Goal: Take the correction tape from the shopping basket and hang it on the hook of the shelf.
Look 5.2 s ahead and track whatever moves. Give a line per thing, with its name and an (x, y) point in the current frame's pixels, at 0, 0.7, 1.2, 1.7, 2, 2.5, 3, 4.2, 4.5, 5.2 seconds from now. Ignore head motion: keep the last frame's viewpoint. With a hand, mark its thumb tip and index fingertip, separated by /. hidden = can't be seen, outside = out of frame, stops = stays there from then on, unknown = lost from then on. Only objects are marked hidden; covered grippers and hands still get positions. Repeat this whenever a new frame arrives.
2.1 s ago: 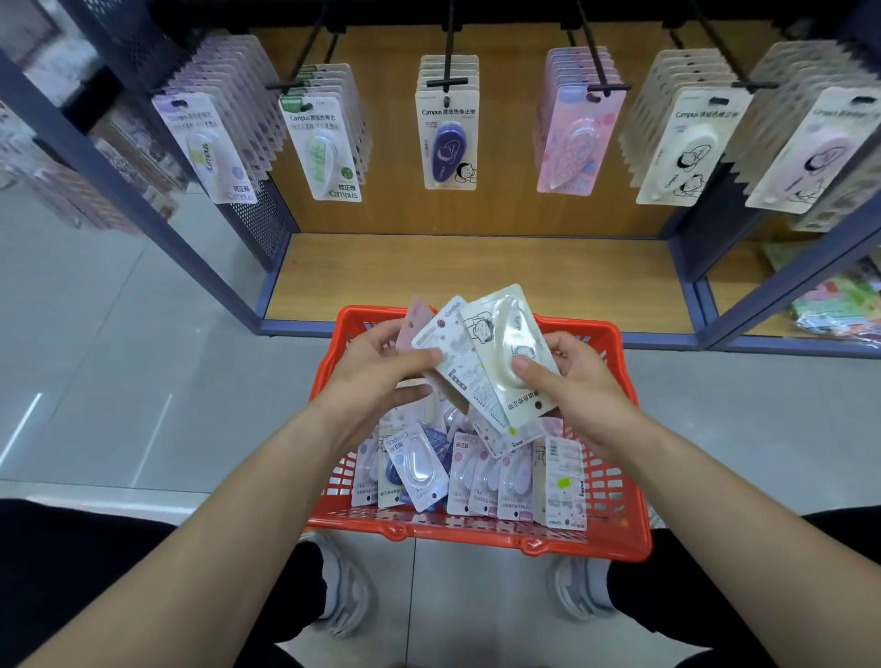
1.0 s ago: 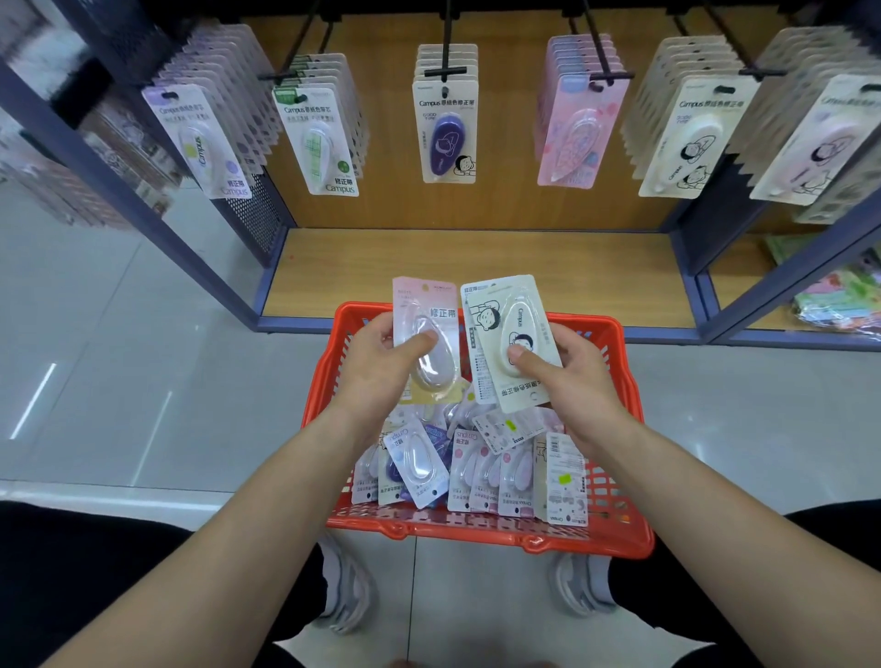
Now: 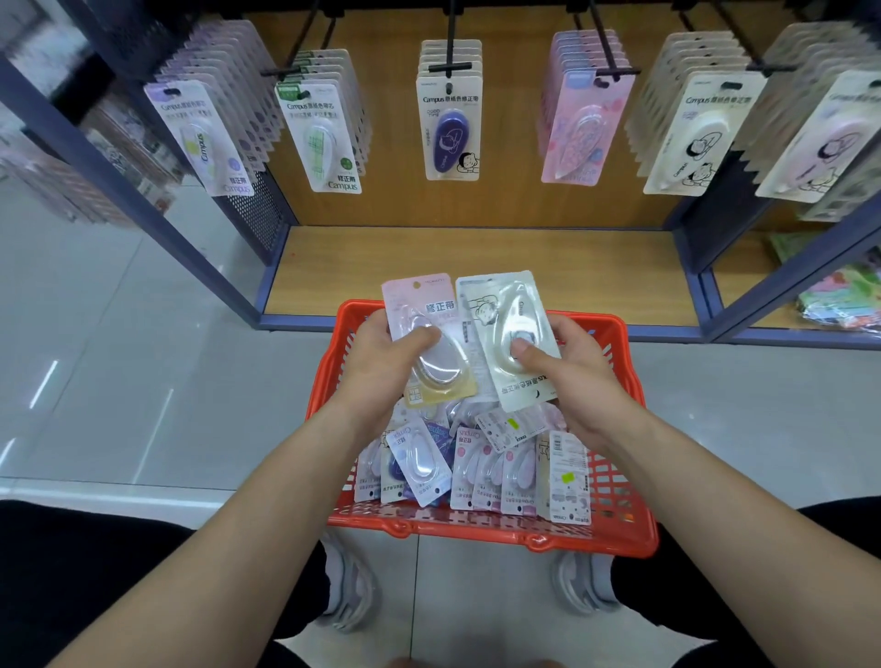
cream cartoon correction tape pack: (512, 339) (501, 349) (513, 340) (538, 331) (527, 325) (534, 319) (691, 217) (668, 230) (682, 157) (714, 150)
pink and yellow correction tape pack: (429, 339) (428, 340) (435, 327) (443, 339) (454, 331) (458, 316) (539, 225) (580, 183) (579, 181) (581, 219)
white and blue correction tape pack: (472, 355) (468, 345) (474, 340) (506, 338) (502, 335) (500, 326) (531, 321) (585, 269) (611, 260) (570, 293)
left hand: (433, 333)/(435, 315) (464, 338)/(461, 322) (481, 361)/(469, 336) (458, 338)/(464, 334) (474, 329)/(458, 312) (481, 311)/(464, 291) (577, 228)/(543, 178) (629, 196)/(581, 161) (614, 180)/(593, 165) (618, 227)/(583, 200)
right hand: (510, 341)/(516, 322) (504, 351)/(501, 332) (479, 351)/(483, 329) (517, 352)/(515, 329) (498, 351)/(517, 325) (530, 314)/(532, 307) (699, 203)/(697, 198) (651, 215)/(643, 196) (676, 171)/(687, 138) (729, 127)/(737, 115)

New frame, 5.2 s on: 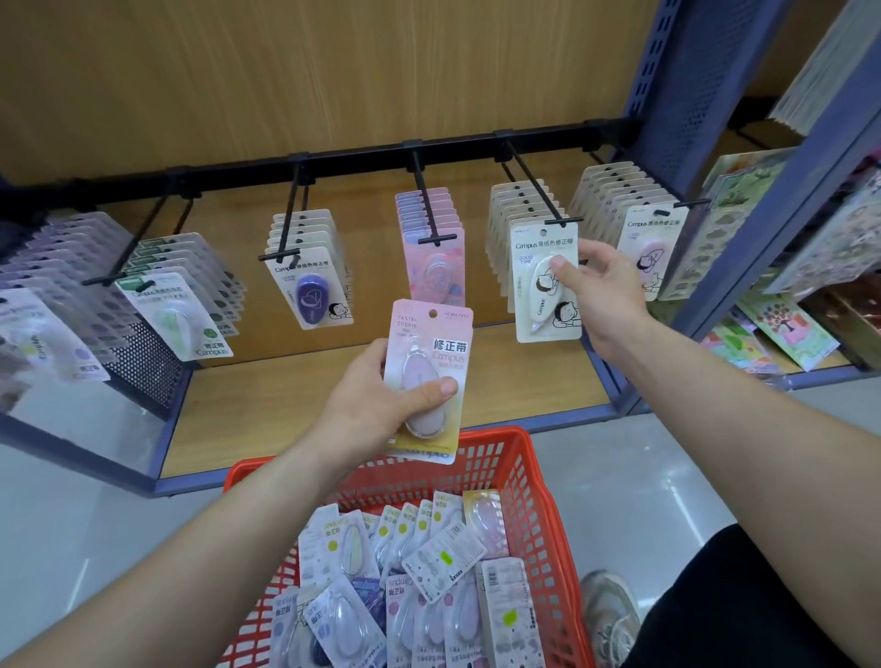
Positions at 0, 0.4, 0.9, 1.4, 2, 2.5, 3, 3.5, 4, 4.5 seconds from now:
pink and yellow correction tape pack: (427, 377) (416, 372) (408, 361) (386, 341) (134, 243) outside outside outside outside outside
white and blue correction tape pack: (429, 456) (421, 448) (413, 438) (334, 359) outside outside outside outside outside outside
left hand: (456, 388)/(432, 352) (442, 380)/(419, 346) (437, 366)/(405, 333) (392, 369)/(363, 326) (10, 287)/outside outside outside outside outside outside
right hand: (552, 262)/(557, 250) (564, 251)/(564, 242) (539, 272)/(559, 281) (402, 335)/(402, 332) (136, 271)/(143, 208) outside outside outside outside outside

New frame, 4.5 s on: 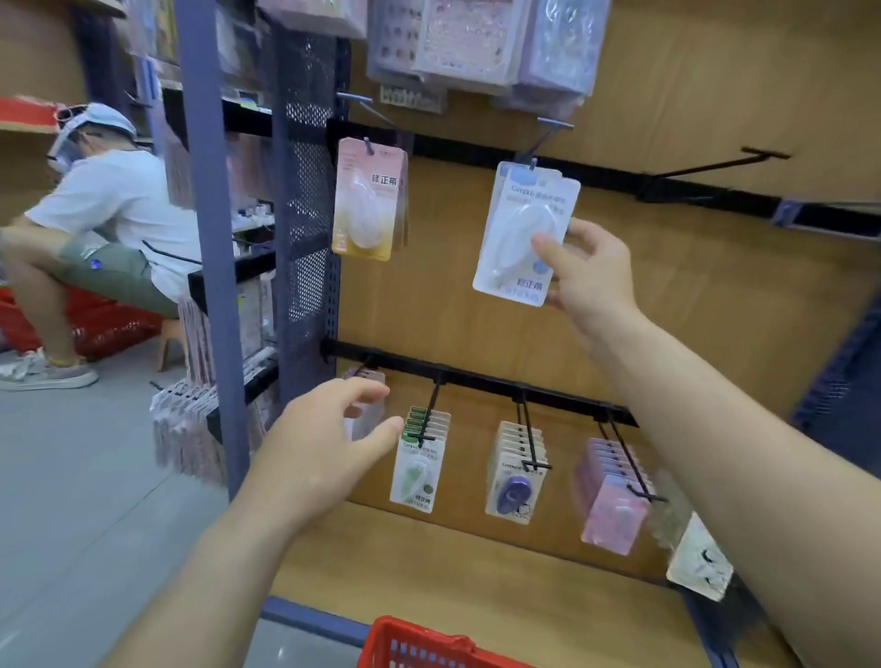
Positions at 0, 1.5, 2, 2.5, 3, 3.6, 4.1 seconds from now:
left hand: (399, 413)/(392, 387) outside outside outside outside outside outside
right hand: (536, 239)/(541, 226) outside outside outside outside outside outside

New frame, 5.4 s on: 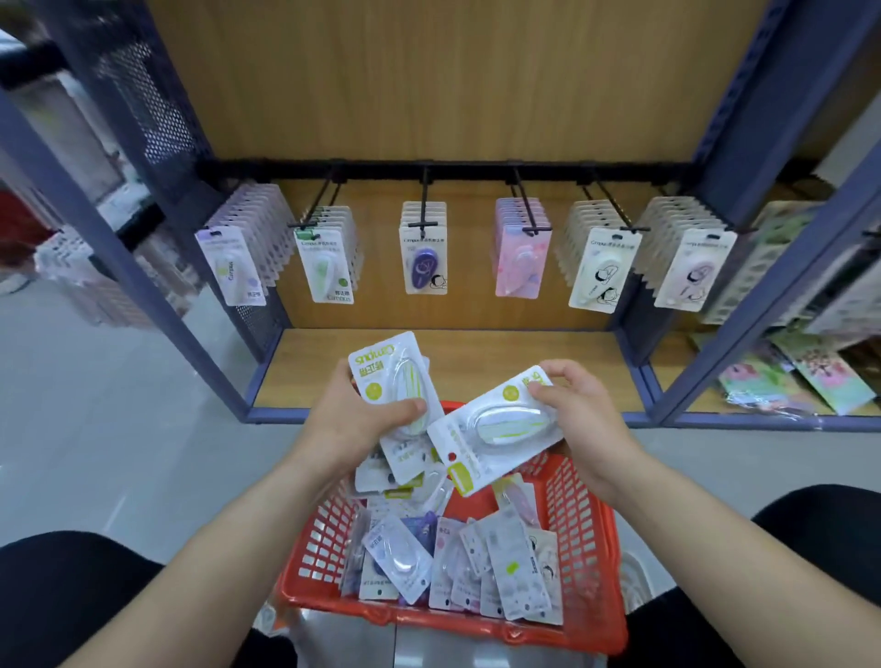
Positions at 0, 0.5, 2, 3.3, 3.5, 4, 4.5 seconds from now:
white and lime correction tape pack: (498, 428) (459, 371) outside outside stops
white and lime correction tape pack: (399, 390) (378, 369) outside (346, 56) (376, 99) (409, 140) (381, 123)
white and lime correction tape pack: (407, 455) (388, 439) (304, 129) (378, 189) (396, 207) (478, 143) (419, 94)
white and lime correction tape pack: (374, 472) (362, 458) (313, 174) (367, 225) (383, 239) (380, 155) (376, 63)
left hand: (436, 410)/(399, 369) (415, 371)/(382, 343) (345, 16)/outside (407, 94)/(378, 82) (420, 105)/(376, 95) (412, 185)/(410, 158) (427, 180)/(391, 145)
right hand: (527, 383)/(525, 375) (492, 377)/(496, 370) outside (380, 133)/(386, 140) (408, 154)/(404, 161) (444, 143)/(509, 102) (444, 139)/(441, 131)

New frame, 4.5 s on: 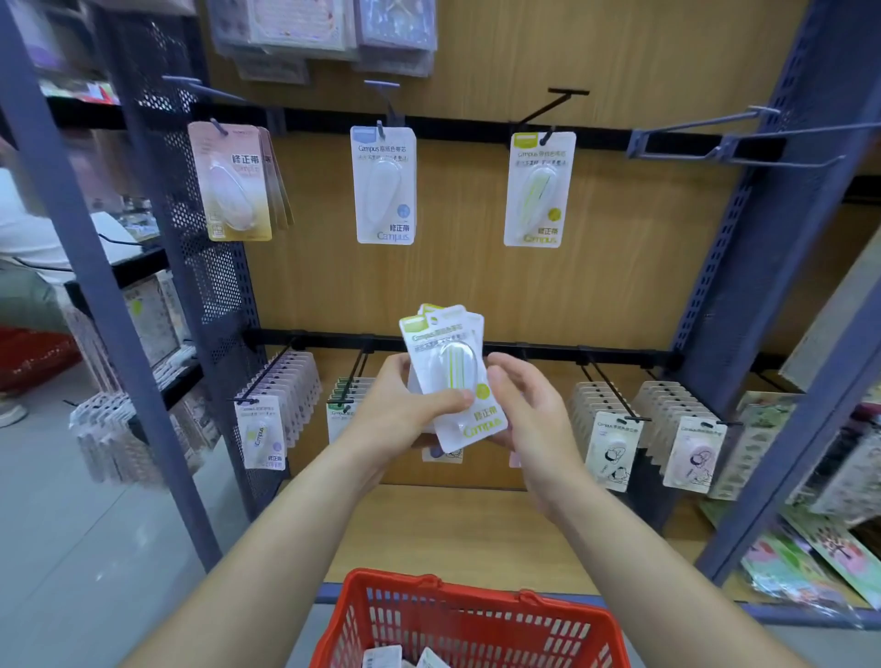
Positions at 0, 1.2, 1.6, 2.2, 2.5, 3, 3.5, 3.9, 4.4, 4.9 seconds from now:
white and lime correction tape pack: (456, 379) (552, 178) (552, 176) (533, 182) (533, 182) (533, 182) (533, 182) hidden hidden hidden
white and lime correction tape pack: (472, 337) (390, 301) (391, 297) (416, 309) (458, 309) (575, 157) (579, 158) (615, 178) stops
white and lime correction tape pack: (438, 311) (363, 305) (361, 300) (378, 314) (401, 324) (444, 252) (471, 209) (537, 170) (536, 176) (534, 186)
left hand: (476, 401)/(441, 363) (417, 334)/(378, 299) (418, 325)/(378, 297) (432, 342)/(387, 313) (433, 339)/(397, 316) (438, 261)/(432, 247) (463, 210)/(452, 196) (523, 174)/(521, 156) (524, 175)/(508, 162) (526, 189)/(511, 183)
right hand: (490, 369)/(485, 358) (557, 200)/(569, 206) (559, 198)/(573, 205) (467, 295)/(462, 313) (468, 321)/(467, 321) (562, 186)/(555, 188) (558, 185)/(559, 199) (582, 277)/(589, 281) (581, 295)/(590, 294) (575, 310)/(587, 307)

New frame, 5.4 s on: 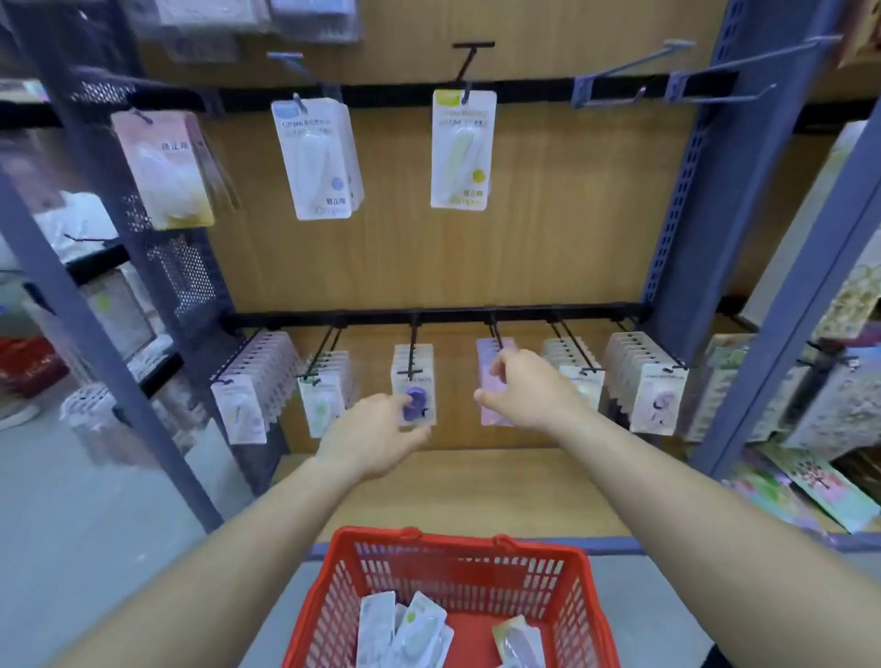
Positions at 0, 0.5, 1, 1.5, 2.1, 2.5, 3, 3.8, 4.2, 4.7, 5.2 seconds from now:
bunch of white and lime correction tape packs: (418, 631) (418, 631) (418, 631) (430, 638) (435, 640) (437, 635) (445, 579) (478, 667) outside outside outside
pink and yellow correction tape pack: (376, 628) (376, 628) (376, 628) (403, 624) (406, 624) (409, 622) (414, 566) outside outside outside outside
left hand: (431, 424)/(408, 397) (403, 637)/(384, 608) (401, 661)/(372, 636) (408, 652)/(388, 630) (417, 656)/(402, 635) (420, 646)/(410, 634) (424, 586)/(416, 562) outside/(427, 653) (441, 662)/(447, 658) outside/(438, 656) outside/(446, 662)
right hand: (474, 391)/(492, 375) (485, 615)/(500, 597) (423, 650)/(442, 626) (424, 657)/(442, 643) (434, 658)/(442, 640) (434, 657)/(440, 634) (439, 587)/(454, 555) (479, 657)/(490, 648) (470, 645)/(472, 640) (467, 659)/(464, 649) (458, 656)/(474, 643)

